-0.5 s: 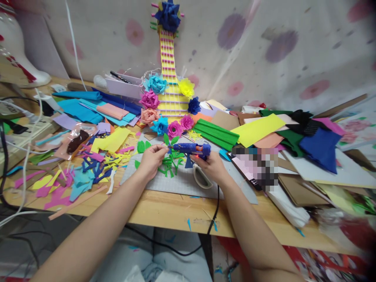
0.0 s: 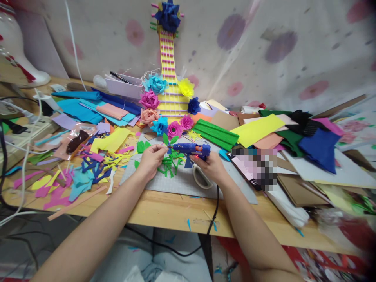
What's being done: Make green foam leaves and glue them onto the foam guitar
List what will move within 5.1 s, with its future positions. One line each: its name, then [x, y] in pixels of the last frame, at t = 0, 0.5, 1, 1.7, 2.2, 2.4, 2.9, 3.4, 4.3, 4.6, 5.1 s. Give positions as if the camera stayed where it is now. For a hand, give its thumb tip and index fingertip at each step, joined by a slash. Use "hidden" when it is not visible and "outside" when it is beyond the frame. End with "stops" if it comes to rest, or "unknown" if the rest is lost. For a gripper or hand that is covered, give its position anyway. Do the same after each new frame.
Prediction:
blue hot glue gun: [192, 149] [193, 149] [211, 146] [207, 147] stops
green leaf sprig with blue stem: [169, 143] [169, 142] [166, 140] [163, 139] [163, 139] [163, 139] [163, 138] stops
left hand: [170, 148]/[165, 151] [170, 148]/[164, 150] [168, 146]/[162, 149] [166, 146]/[158, 150] stops
right hand: [190, 157]/[190, 156] [192, 157]/[191, 154] [209, 150]/[210, 148] [229, 142]/[242, 134] [165, 143]/[173, 136] [164, 145]/[171, 138] [162, 148]/[170, 142] [162, 147]/[172, 143] [163, 146]/[173, 142] [165, 146]/[174, 141] [173, 141]/[177, 139]

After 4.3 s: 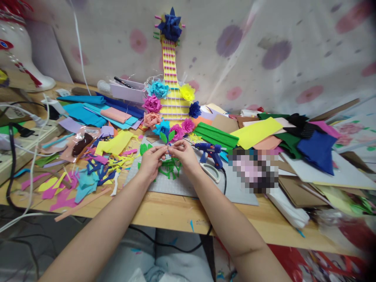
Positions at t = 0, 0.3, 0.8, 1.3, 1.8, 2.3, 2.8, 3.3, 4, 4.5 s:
white-handled scissors: [208, 169] [208, 169] [208, 169] [208, 169] [208, 169] [208, 169] [201, 169] [206, 164] [197, 156] [195, 156]
right hand: [167, 148]/[176, 145] [168, 148]/[176, 144] [175, 143]/[180, 142] [172, 144]/[173, 143] [175, 142]/[175, 143] [204, 171]/[206, 169] [205, 177]/[204, 171] [212, 172]/[214, 164] [200, 162]/[204, 157] [198, 162]/[201, 155]

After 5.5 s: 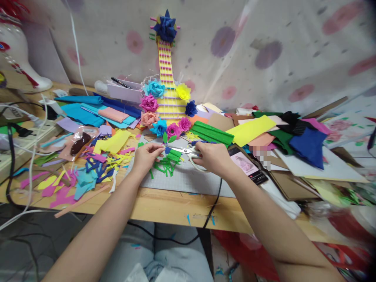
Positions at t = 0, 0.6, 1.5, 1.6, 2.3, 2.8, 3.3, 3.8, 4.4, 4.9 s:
white-handled scissors: [190, 152] [191, 153] [188, 161] [202, 163] stops
right hand: [195, 158]/[197, 151] [196, 158]/[200, 153] [182, 153]/[183, 153] [173, 148]/[172, 150] [165, 146]/[167, 149] [166, 147]/[167, 149] [169, 144]/[169, 145] stops

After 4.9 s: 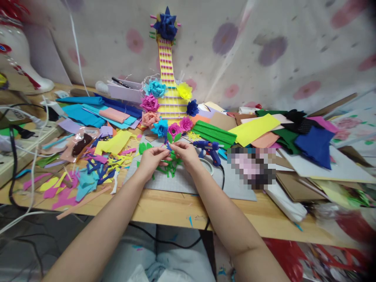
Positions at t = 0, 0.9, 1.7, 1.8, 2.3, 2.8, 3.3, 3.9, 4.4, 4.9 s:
green leaf sprig with blue stem: [172, 140] [175, 142] [164, 135] [165, 135] [167, 133] [165, 138] [146, 130] [130, 130] [132, 136] [131, 139]
left hand: [172, 151]/[169, 152] [172, 154]/[171, 157] [165, 148]/[162, 148] [166, 148]/[163, 149] [171, 147]/[169, 146] [171, 146]/[170, 146] [153, 140]/[150, 143] [138, 141]/[135, 143] [137, 148]/[135, 150] [137, 152]/[132, 155]
right hand: [170, 145]/[171, 146] [173, 149]/[173, 149] [165, 153]/[169, 150] [163, 154]/[166, 151] [165, 151]/[166, 153] [167, 153]/[168, 155] [170, 153]/[170, 154] [176, 147]/[179, 155] [178, 154]/[176, 153] [140, 164]/[145, 161]

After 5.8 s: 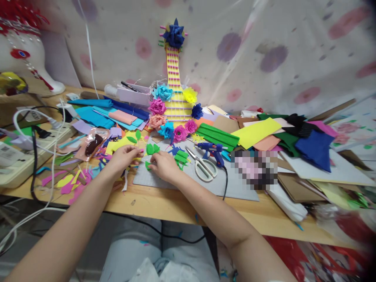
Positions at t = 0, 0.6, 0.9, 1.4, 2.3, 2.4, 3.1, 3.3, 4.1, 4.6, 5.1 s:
green leaf sprig with blue stem: [136, 139] [139, 141] [143, 137] [142, 135] [133, 125] [133, 126] [124, 119] [120, 119] [131, 126] [147, 133] [167, 141]
single green leaf: [147, 165] [147, 165] [148, 164] [158, 154] [165, 155] [163, 158] stops
left hand: [144, 150]/[140, 152] [145, 147]/[141, 149] [149, 147]/[144, 149] [150, 146]/[145, 148] [141, 136]/[137, 137] [143, 139]/[140, 140] [134, 131]/[132, 133] [130, 130]/[129, 132] [138, 138]/[131, 142] [153, 147]/[147, 147] [173, 155]/[171, 155]
right hand: [149, 166]/[152, 163] [149, 168]/[151, 164] [149, 167]/[152, 162] [162, 156]/[161, 154] [162, 158]/[160, 153] [165, 154]/[163, 149] [144, 158]/[144, 157] [144, 157]/[144, 156] [149, 161]/[149, 164] [173, 156]/[170, 156] [182, 154]/[180, 155]

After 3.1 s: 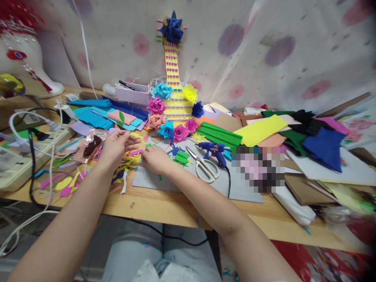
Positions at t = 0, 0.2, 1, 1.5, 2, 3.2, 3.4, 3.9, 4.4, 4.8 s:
white-handled scissors: [201, 163] [201, 163] [201, 163] [201, 163] [201, 163] [201, 163] [202, 165] [202, 159] [174, 153] [174, 154]
green leaf sprig with blue stem: [120, 120] [117, 119] [128, 127] [145, 134] [166, 141] [154, 138] [154, 138] [148, 136] [145, 136] [149, 136]
left hand: [131, 132]/[130, 134] [127, 131]/[126, 133] [136, 139]/[128, 143] [152, 148]/[145, 148] [173, 156]/[171, 155] [161, 150]/[160, 150] [162, 150]/[160, 150] [160, 147]/[158, 148] [161, 147]/[159, 148] [164, 149]/[161, 150]
right hand: [143, 159]/[144, 158] [143, 158]/[143, 157] [148, 162]/[149, 165] [173, 156]/[170, 157] [182, 155]/[180, 156] [215, 160]/[223, 158] [211, 166]/[215, 163] [204, 165]/[206, 162] [170, 163]/[177, 152] [170, 163]/[177, 155]

